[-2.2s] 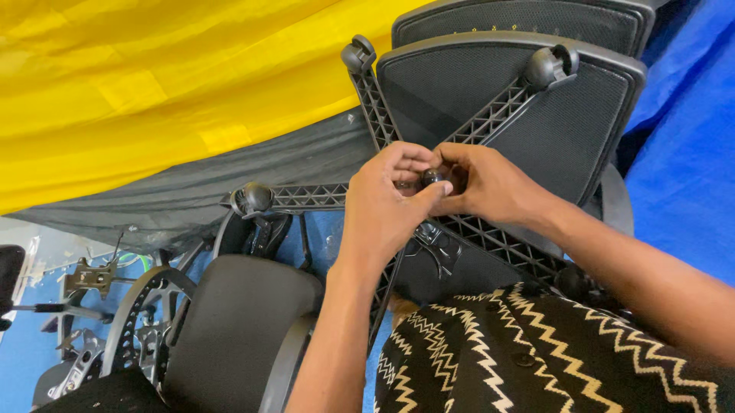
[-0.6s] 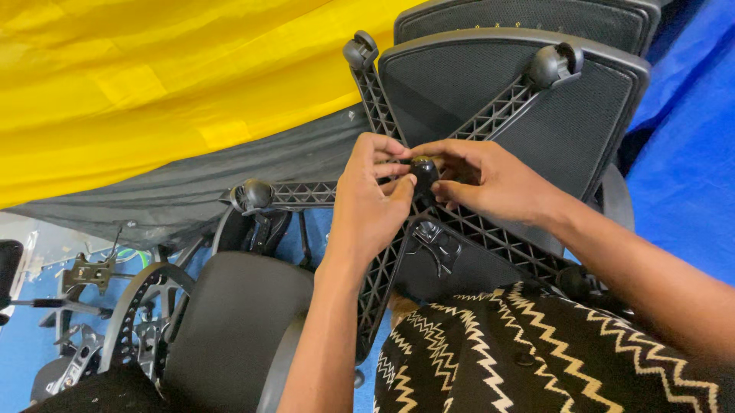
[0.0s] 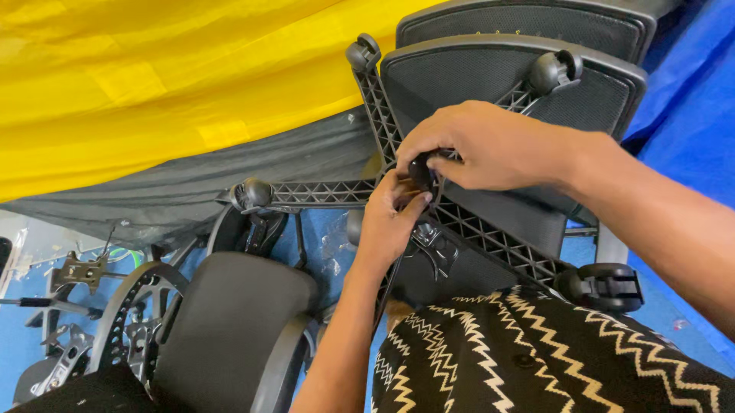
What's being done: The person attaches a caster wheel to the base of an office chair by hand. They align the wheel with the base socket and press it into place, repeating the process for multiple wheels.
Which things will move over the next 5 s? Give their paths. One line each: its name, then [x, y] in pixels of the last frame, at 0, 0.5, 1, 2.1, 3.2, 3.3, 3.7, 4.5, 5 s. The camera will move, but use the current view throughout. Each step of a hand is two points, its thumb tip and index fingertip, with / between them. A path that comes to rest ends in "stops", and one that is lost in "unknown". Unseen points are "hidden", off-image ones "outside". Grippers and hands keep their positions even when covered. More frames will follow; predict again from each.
black-handled screwdriver: [420, 173] [416, 170] [413, 166] [414, 176] [391, 179] [392, 175] [394, 178] [406, 176] [421, 177]
left hand: [430, 195]/[420, 174] [427, 194]/[423, 180] [423, 191]/[421, 171] [428, 196]/[419, 168] [413, 203]/[403, 174] [415, 197]/[399, 174] [421, 205]/[409, 181] [419, 201]/[408, 174] [425, 202]/[413, 177]
right hand: [433, 172]/[404, 164] [424, 184]/[402, 174] [418, 185]/[389, 158] [418, 189]/[400, 169] [381, 190]/[392, 170] [383, 190]/[402, 169] [387, 195]/[401, 169] [410, 194]/[394, 178] [425, 193]/[401, 175]

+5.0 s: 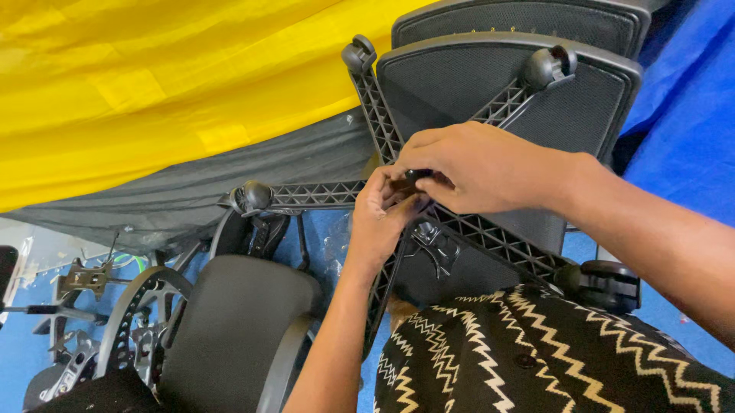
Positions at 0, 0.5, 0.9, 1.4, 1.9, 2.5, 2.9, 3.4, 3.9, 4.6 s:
black-handled screwdriver: [416, 178] [413, 175] [412, 175] [408, 166] [415, 160] [407, 173] [405, 177] [407, 173] [403, 171] [410, 162]
left hand: [421, 202]/[408, 178] [419, 195]/[409, 175] [426, 197]/[411, 173] [427, 194]/[408, 170] [431, 194]/[412, 169] [429, 198]/[416, 181] [430, 200]/[413, 168] [431, 204]/[414, 169] [419, 199]/[406, 169] [426, 191]/[406, 161]
right hand: [419, 194]/[395, 176] [415, 194]/[391, 174] [401, 196]/[410, 165] [391, 186]/[420, 159] [394, 181]/[428, 153] [391, 187]/[417, 160] [397, 200]/[412, 165] [399, 196]/[401, 173] [404, 187]/[387, 169] [411, 185]/[398, 160]

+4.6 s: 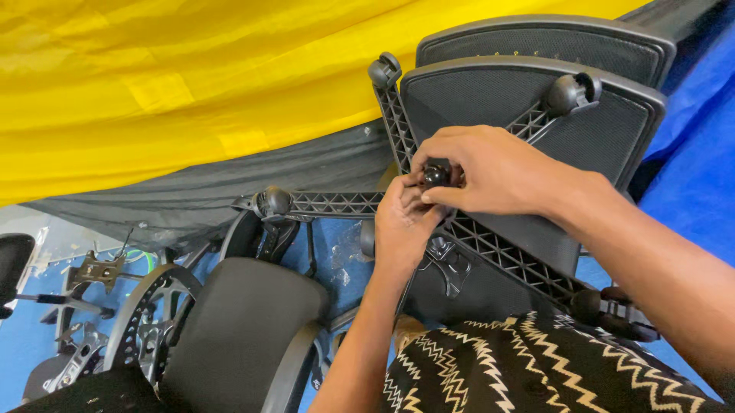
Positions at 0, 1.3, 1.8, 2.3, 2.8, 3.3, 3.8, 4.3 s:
right hand: [436, 199]/[424, 173] [444, 192]/[421, 159] [441, 187]/[418, 168] [443, 195]/[423, 173] [438, 193]/[416, 172] [439, 192]/[422, 171] [436, 190]/[429, 172] [444, 189]/[451, 163]

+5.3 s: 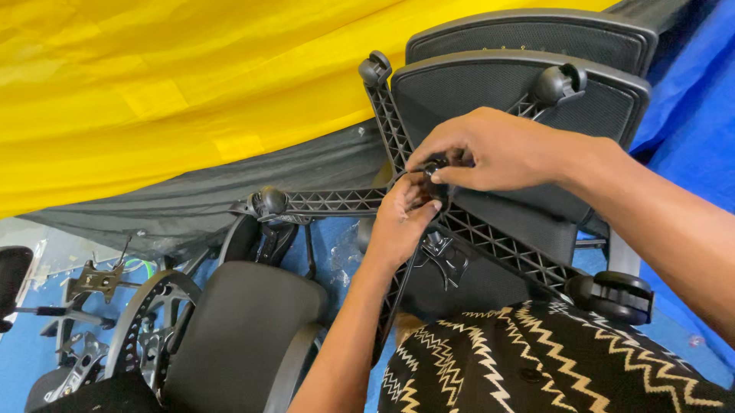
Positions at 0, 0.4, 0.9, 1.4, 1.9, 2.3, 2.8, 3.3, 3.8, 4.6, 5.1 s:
black-handled screwdriver: [433, 174] [435, 169] [426, 185] [391, 235] [395, 236] [390, 213] [351, 189] [344, 195] [336, 196] [328, 190] [329, 189]
left hand: [441, 205]/[433, 176] [445, 191]/[440, 173] [423, 219]/[422, 203] [385, 279]/[383, 258] [386, 276]/[382, 257] [382, 238]/[381, 220] [332, 203]/[334, 184] [351, 208]/[344, 186] [340, 208]/[331, 184] [326, 198]/[322, 175] [327, 202]/[319, 180]
right hand: [432, 184]/[413, 164] [430, 163]/[424, 144] [431, 147]/[426, 138] [393, 197]/[388, 198] [399, 202]/[393, 204] [414, 195]/[407, 187] [361, 197]/[364, 182] [347, 189]/[363, 197] [335, 178]/[345, 202] [335, 204]/[338, 174] [340, 204]/[344, 172]

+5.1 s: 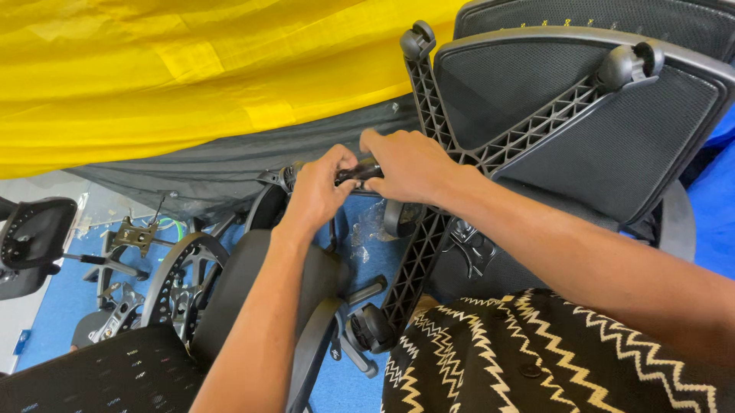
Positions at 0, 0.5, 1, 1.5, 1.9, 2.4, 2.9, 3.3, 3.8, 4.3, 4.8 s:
black-handled screwdriver: [359, 172] [363, 169] [352, 168] [346, 164] [353, 161] [351, 173] [361, 163] [362, 170] [358, 170] [366, 163] [366, 166]
left hand: [357, 184]/[350, 161] [363, 183]/[355, 161] [360, 177]/[350, 155] [353, 170]/[343, 152] [357, 175]/[353, 149] [358, 187]/[357, 169] [361, 176]/[354, 158] [362, 182]/[357, 160] [360, 182]/[359, 162] [365, 178]/[364, 158] [361, 180]/[364, 159]
right hand: [369, 187]/[375, 155] [360, 187]/[380, 154] [353, 160]/[386, 179] [346, 156]/[373, 154] [366, 175]/[366, 148] [352, 167]/[383, 166] [358, 177]/[378, 152] [365, 163]/[397, 185] [365, 169]/[395, 166] [366, 176]/[384, 150] [367, 178]/[387, 152]

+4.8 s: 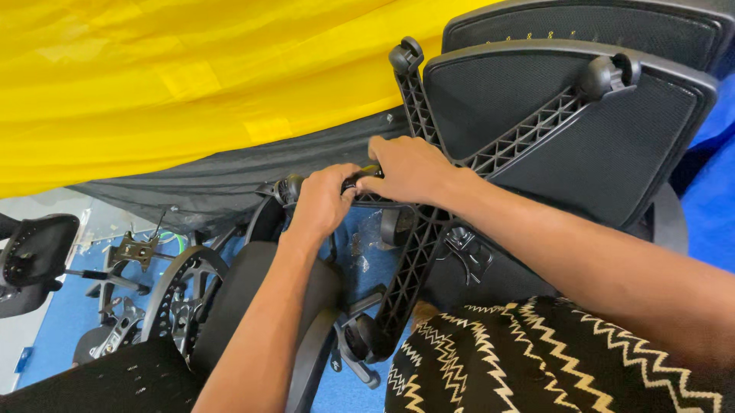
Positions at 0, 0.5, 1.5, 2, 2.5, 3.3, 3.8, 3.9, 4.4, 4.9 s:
black-handled screwdriver: [361, 176] [360, 174] [361, 186] [358, 183] [359, 181] [353, 189] stops
right hand: [361, 188]/[381, 161] [357, 190]/[376, 161] [366, 193]/[367, 159] [361, 173]/[387, 185] [364, 187]/[390, 200] [361, 186]/[390, 190] [351, 169]/[371, 203] [355, 187]/[385, 192] [348, 173]/[373, 199] [353, 179]/[379, 202]

